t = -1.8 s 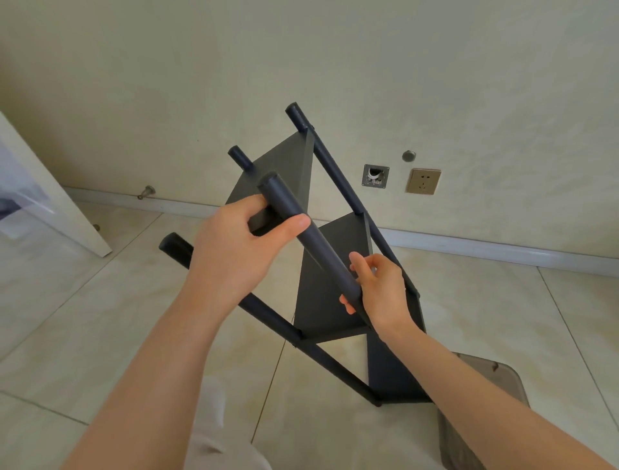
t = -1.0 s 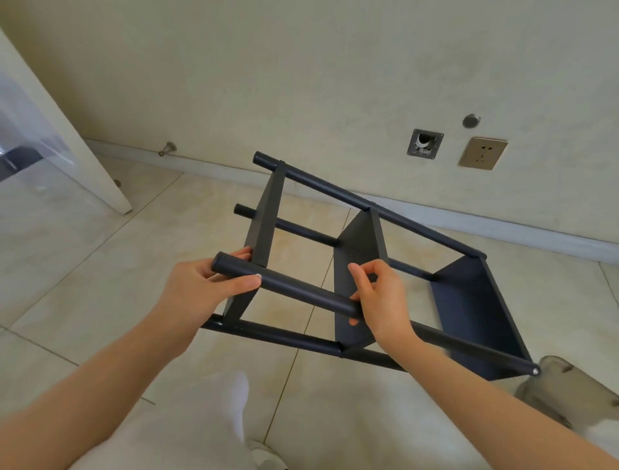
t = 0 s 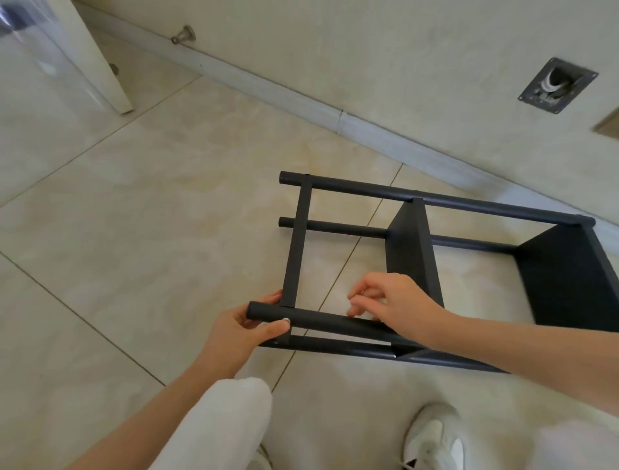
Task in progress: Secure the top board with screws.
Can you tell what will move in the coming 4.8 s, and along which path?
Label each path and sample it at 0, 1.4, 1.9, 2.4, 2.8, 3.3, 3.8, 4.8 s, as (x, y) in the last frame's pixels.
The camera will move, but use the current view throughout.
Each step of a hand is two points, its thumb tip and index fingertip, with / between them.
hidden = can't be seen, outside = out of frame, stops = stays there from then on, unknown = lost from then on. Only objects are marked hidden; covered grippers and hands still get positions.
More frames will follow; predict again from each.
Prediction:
black three-tier shelf rack: (414, 260) (416, 278) (421, 281) (423, 284) (420, 269) stops
left hand: (284, 326)/(282, 294) (309, 333)/(285, 318) (311, 348)/(285, 327) (313, 348)/(316, 296) stops
right hand: (350, 299)/(347, 299) (319, 183)/(318, 189) (318, 191)/(316, 195) (319, 196)/(316, 200) (342, 270)/(335, 267) (312, 329)/(306, 327) (305, 324)/(300, 326) (303, 327)/(297, 335)

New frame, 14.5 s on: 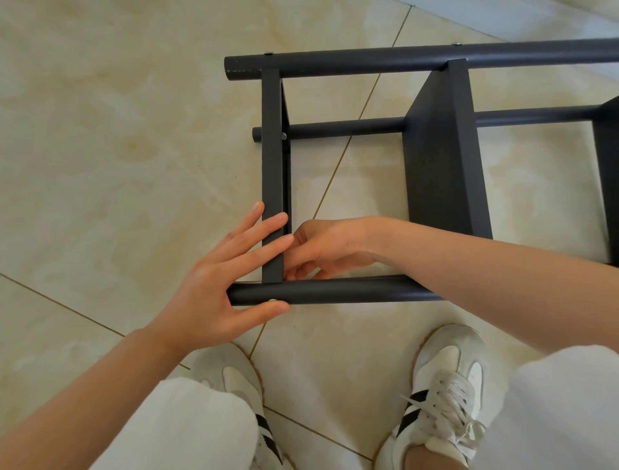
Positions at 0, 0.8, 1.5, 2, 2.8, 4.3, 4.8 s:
right hand: (274, 272)/(270, 283) (275, 272)/(269, 282) (274, 273)/(266, 281) (275, 274)/(269, 281) (280, 272)/(276, 282) (282, 273)/(283, 280) (277, 267)/(285, 282)

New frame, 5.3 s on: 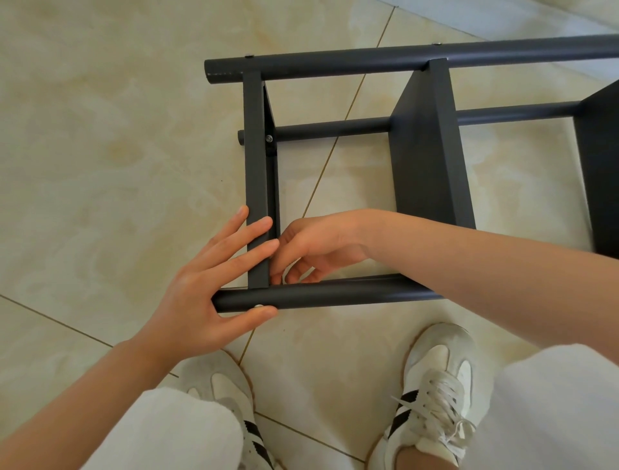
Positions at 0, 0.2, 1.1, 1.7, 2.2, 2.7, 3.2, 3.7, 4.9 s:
black three-tier shelf rack: (431, 167) (432, 167) (430, 167) (432, 167) (435, 171) (441, 170) (466, 160) hidden hidden
left hand: (279, 299)/(274, 237) (278, 298)/(272, 237) (278, 297)/(273, 235) (278, 299)/(272, 235) (271, 308)/(252, 256) (271, 282)/(241, 230) (253, 260)/(235, 201) unknown
right hand: (268, 277)/(266, 285) (267, 278)/(266, 286) (267, 280)/(266, 282) (284, 285)/(277, 285) (298, 307)/(284, 294) (298, 299)/(283, 282) (292, 274)/(265, 252) (289, 51)/outside unknown

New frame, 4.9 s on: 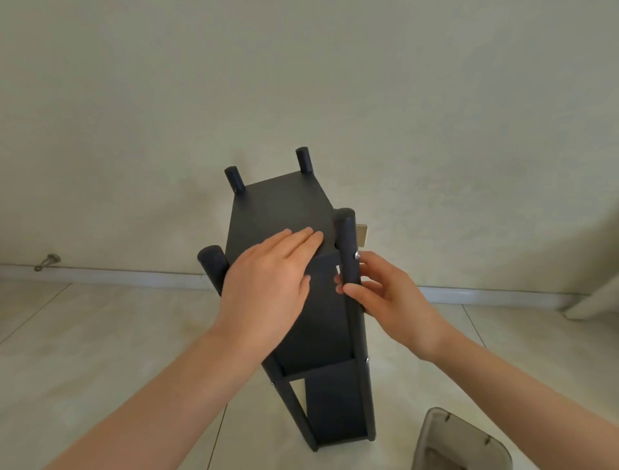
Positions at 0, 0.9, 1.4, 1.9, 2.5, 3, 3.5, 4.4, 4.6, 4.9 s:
black three-tier shelf rack: (317, 325) (382, 358) (358, 344) (354, 337) (332, 349) (324, 352) (330, 362) (343, 370) stops
left hand: (304, 286)/(311, 241) (374, 329)/(389, 280) (323, 235)/(331, 215) (303, 272)/(314, 266) (358, 293)/(356, 285) (379, 308)/(371, 296) (370, 293)/(374, 291) (376, 297)/(392, 302) (375, 299)/(384, 302) (371, 302)/(365, 290)
right hand: (343, 284)/(339, 259) (424, 309)/(416, 289) (419, 304)/(410, 288) (413, 293)/(405, 272) (416, 271)/(404, 242) (407, 267)/(402, 245) (446, 277)/(426, 263) (400, 295)/(395, 275) (426, 286)/(414, 274) (430, 338)/(421, 341)

